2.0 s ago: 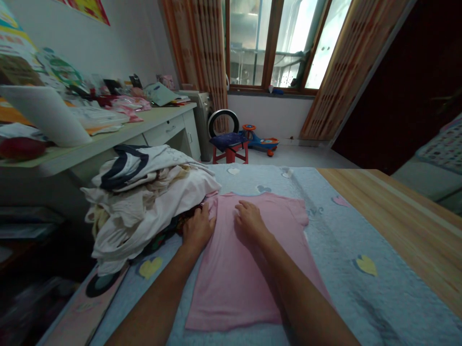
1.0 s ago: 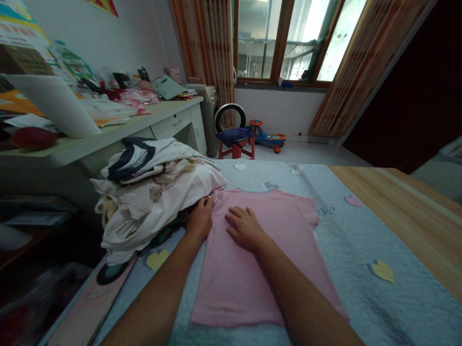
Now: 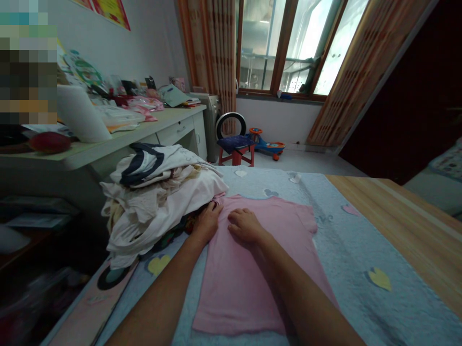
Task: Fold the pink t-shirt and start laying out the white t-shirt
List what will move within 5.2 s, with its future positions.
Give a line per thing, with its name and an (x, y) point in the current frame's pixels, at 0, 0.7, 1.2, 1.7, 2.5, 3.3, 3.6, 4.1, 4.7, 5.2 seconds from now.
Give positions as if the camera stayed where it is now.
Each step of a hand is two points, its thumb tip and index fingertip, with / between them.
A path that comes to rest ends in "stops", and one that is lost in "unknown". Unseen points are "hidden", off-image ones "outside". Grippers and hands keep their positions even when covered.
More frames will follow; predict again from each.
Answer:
left hand: (214, 216)/(223, 206) (213, 210)/(217, 197) (222, 213)/(230, 201) (221, 217)/(225, 211) (238, 209)/(230, 198) (243, 208)/(237, 196) (242, 208)/(241, 197) (246, 211)/(243, 200) (248, 213)/(243, 199) unknown
right hand: (229, 227)/(228, 221) (226, 215)/(226, 204) (226, 213)/(225, 202) (233, 209)/(233, 199) (246, 207)/(243, 203) (252, 201)/(250, 201) (253, 201)/(251, 202) (254, 202)/(254, 201) (260, 209)/(260, 202) (266, 207)/(273, 198)

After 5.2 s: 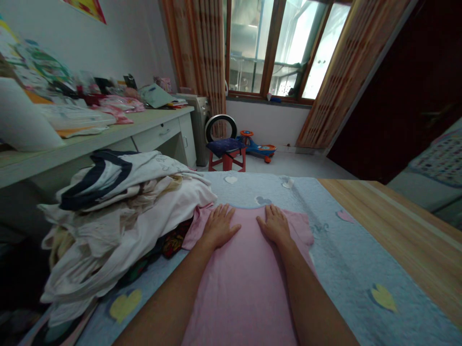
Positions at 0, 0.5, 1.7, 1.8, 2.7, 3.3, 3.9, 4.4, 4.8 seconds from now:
right hand: (259, 217)/(267, 206) (262, 218)/(267, 209) (276, 216)/(281, 212) (277, 216)/(283, 213) (285, 217)/(289, 211) (286, 216)/(286, 213) (281, 223)/(285, 215) (287, 222)/(288, 216) (283, 222)/(285, 214)

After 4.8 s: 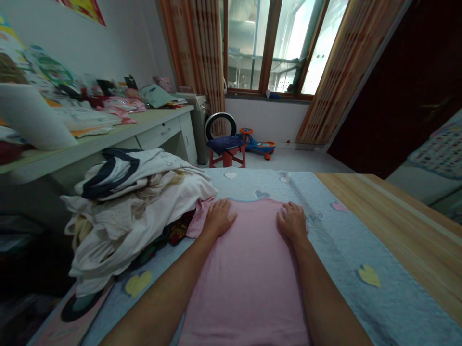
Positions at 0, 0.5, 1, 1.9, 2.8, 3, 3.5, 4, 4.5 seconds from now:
left hand: (235, 214)/(231, 203) (232, 213)/(232, 206) (233, 213)/(232, 205) (232, 212)/(232, 205) (230, 239)/(232, 225) (230, 240)/(232, 226) (222, 238)/(231, 229) (225, 241)/(230, 231) (229, 271)/(230, 248)
right hand: (280, 213)/(282, 206) (266, 217)/(270, 208) (262, 218)/(263, 214) (249, 230)/(249, 219) (246, 241)/(246, 228) (246, 242)/(238, 235) (239, 248)/(231, 242) (235, 281)/(222, 272) (250, 273)/(249, 251)

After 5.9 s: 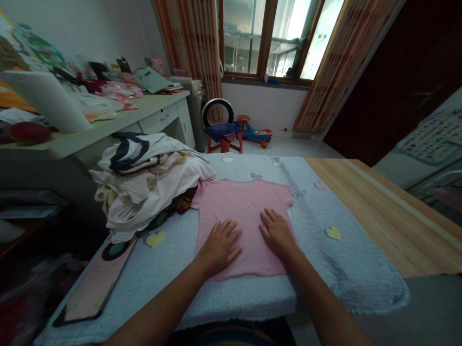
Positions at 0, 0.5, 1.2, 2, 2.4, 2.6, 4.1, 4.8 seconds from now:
left hand: (240, 249)/(242, 233) (246, 268)/(249, 266) (253, 264)/(250, 263) (242, 263)/(249, 261) (244, 269)/(250, 262) (246, 271)/(247, 267) (243, 264)/(245, 255) (235, 251)/(236, 234)
right hand: (261, 225)/(261, 213) (263, 226)/(262, 214) (263, 225)/(262, 214) (261, 274)/(259, 260) (266, 264)/(262, 262) (264, 264)/(263, 264) (278, 247)/(274, 232) (262, 244)/(258, 231)

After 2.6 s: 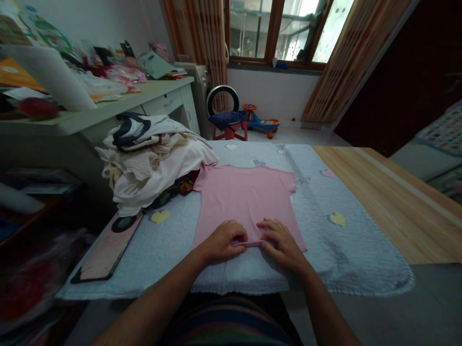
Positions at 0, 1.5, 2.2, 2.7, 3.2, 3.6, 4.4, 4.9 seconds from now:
left hand: (244, 249)/(246, 245) (242, 242)/(244, 235) (235, 230)/(236, 216) (231, 220)/(233, 213) (232, 209)/(232, 196) (232, 209)/(229, 196) (227, 190)/(225, 183) (226, 191)/(225, 183)
right hand: (263, 244)/(262, 244) (278, 229)/(274, 215) (262, 225)/(258, 213) (254, 222)/(250, 223) (238, 211)/(236, 199) (255, 201)/(253, 199) (256, 200)/(257, 193) (258, 199)/(261, 191)

